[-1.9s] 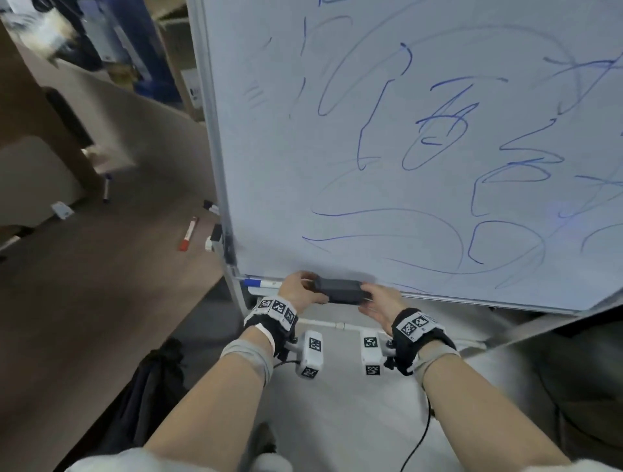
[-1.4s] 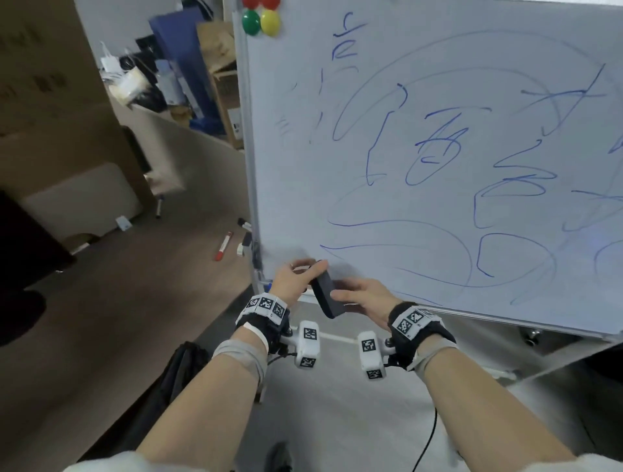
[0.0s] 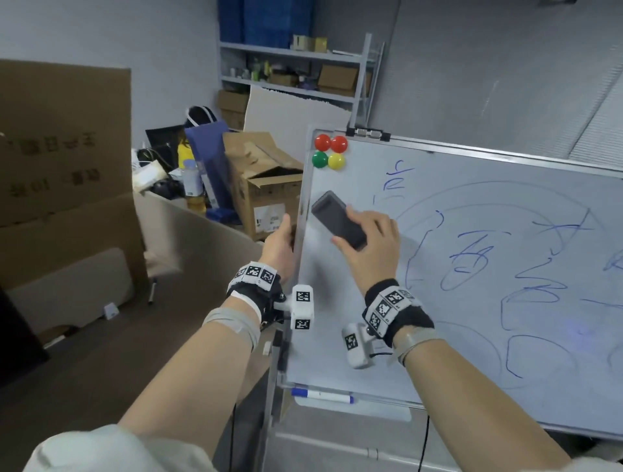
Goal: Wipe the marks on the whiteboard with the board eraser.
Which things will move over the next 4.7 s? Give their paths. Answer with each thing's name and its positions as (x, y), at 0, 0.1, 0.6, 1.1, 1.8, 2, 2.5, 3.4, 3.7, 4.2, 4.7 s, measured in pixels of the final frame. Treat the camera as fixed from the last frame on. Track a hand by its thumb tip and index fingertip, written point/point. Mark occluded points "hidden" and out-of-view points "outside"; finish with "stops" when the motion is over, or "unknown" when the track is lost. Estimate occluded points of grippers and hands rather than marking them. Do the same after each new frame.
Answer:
dark grey board eraser: (339, 220) (358, 202) (340, 227) (409, 174) (382, 187) (433, 169) (402, 206) (483, 222) (437, 220) (454, 196) (492, 191)
left hand: (290, 218)/(299, 226) (294, 225)/(303, 231) (282, 223)/(315, 241) (305, 174)/(313, 192) (303, 176)/(313, 192) (304, 177)/(314, 193) (299, 200)/(306, 211) (296, 230)/(301, 241) (333, 210)/(306, 201) (417, 142)/(412, 131) (410, 147)/(410, 140)
right hand: (335, 241)/(350, 214) (349, 224)/(370, 201) (332, 246)/(349, 223) (394, 190)/(426, 166) (376, 206)/(394, 172) (418, 185)/(450, 157) (395, 226)/(414, 192) (461, 236)/(494, 218) (429, 239)/(447, 207) (443, 215)/(463, 182) (470, 208)/(506, 182)

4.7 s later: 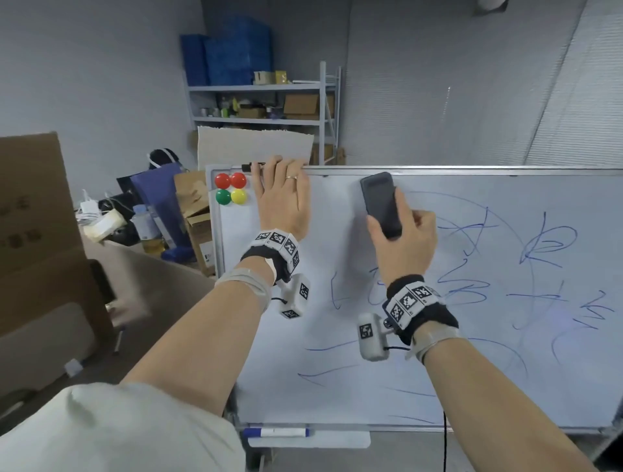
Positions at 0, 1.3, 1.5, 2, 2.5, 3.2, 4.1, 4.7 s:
dark grey board eraser: (382, 204) (405, 208) (398, 208) (412, 226) (522, 212) (530, 214) (524, 250) (529, 218)
left hand: (294, 174)/(302, 167) (375, 166)/(375, 167) (367, 164)/(369, 166) (371, 168)/(360, 167) (463, 164)/(443, 171) (478, 167)/(456, 162) (501, 171)/(470, 162) (431, 166)/(407, 160)
right hand: (369, 222)/(395, 194) (403, 227)/(421, 192) (400, 224)/(416, 192) (415, 240)/(429, 210) (510, 223)/(540, 200) (529, 225)/(544, 199) (525, 262)/(533, 235) (517, 231)/(547, 208)

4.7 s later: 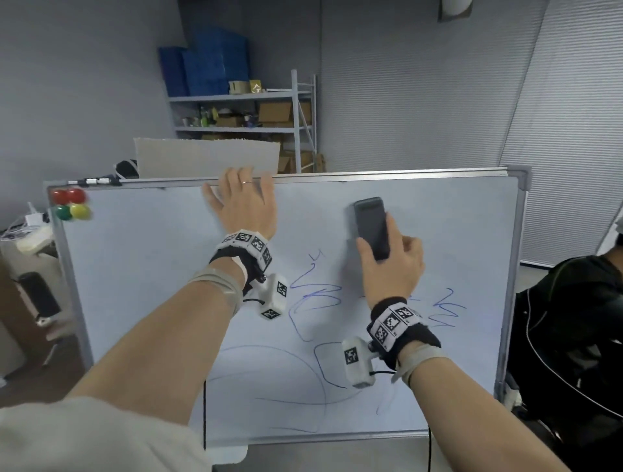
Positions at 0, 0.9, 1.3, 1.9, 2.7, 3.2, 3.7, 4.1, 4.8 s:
dark grey board eraser: (372, 228) (269, 244) (271, 233) (219, 272) (191, 287) (260, 267) (200, 265) (176, 283) (181, 318)
left hand: (263, 177)/(254, 171) (223, 192)/(222, 174) (213, 192)/(209, 172) (149, 230)/(116, 204) (85, 286)/(94, 296) (85, 286)/(92, 297) (75, 288)/(89, 297) (76, 315)/(93, 327) (78, 354)/(101, 361)
right hand: (361, 241)/(388, 217) (260, 257)/(283, 232) (263, 249)/(283, 221) (221, 287)/(228, 258) (194, 303)/(200, 276) (248, 281)/(272, 277) (199, 283)/(215, 266) (179, 301)/(189, 282) (184, 335)/(194, 316)

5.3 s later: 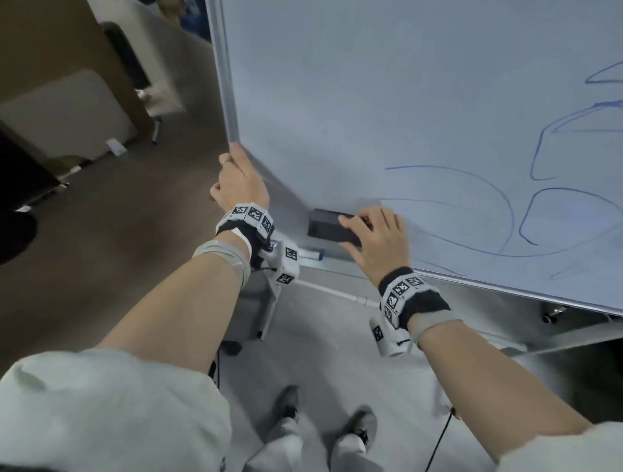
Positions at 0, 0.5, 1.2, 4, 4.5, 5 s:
dark grey board eraser: (339, 228) (385, 209) (419, 207) (473, 192) (470, 270) (457, 276)
left hand: (231, 147)/(244, 161) (282, 218)/(247, 214) (344, 257)/(332, 261) (355, 262)/(325, 261) (390, 264)/(395, 269) (391, 253)/(404, 260)
right hand: (345, 245)/(348, 222) (391, 225)/(396, 201) (425, 226)/(435, 201) (474, 213)/(498, 188) (472, 288)/(484, 265) (463, 290)/(466, 268)

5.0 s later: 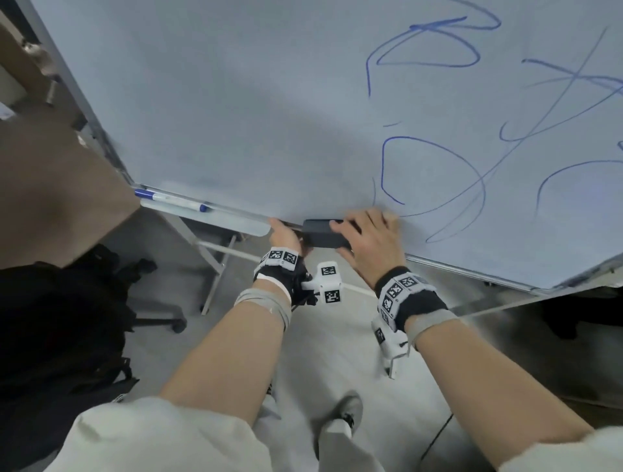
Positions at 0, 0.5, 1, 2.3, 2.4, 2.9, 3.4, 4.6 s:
dark grey board eraser: (333, 234) (342, 199) (412, 144) (441, 150) (420, 204) (501, 170) (510, 191) (555, 222)
left hand: (273, 214)/(295, 222) (274, 210)/(287, 222) (301, 215)/(321, 221) (307, 226)/(319, 238) (310, 225)/(323, 233) (352, 238)/(369, 236) (355, 241)/(371, 236) (409, 255)/(418, 260)
right hand: (342, 248)/(339, 224) (351, 214)/(358, 191) (414, 167)/(442, 140) (452, 162)/(477, 129) (425, 215)/(438, 184) (506, 186)/(531, 160) (509, 212)/(536, 184) (553, 240)/(580, 209)

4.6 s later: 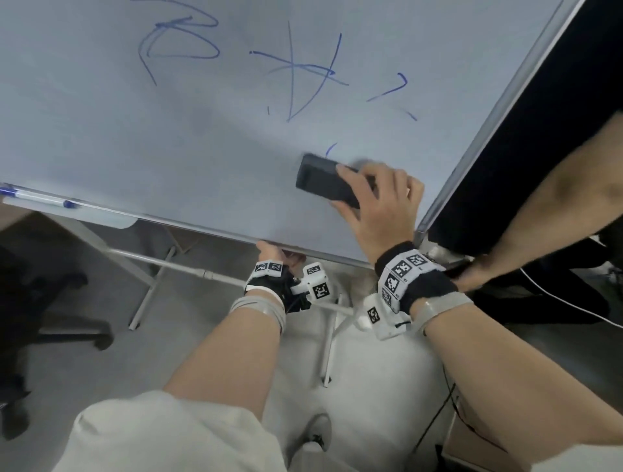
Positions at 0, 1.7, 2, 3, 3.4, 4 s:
dark grey board eraser: (333, 181) (304, 103) (325, 207) (317, 48) (348, 14) (218, 37)
right hand: (336, 197)/(347, 168) (296, 128)/(326, 104) (318, 224)/(341, 212) (296, 73)/(336, 58) (325, 33)/(372, 20) (212, 65)/(243, 37)

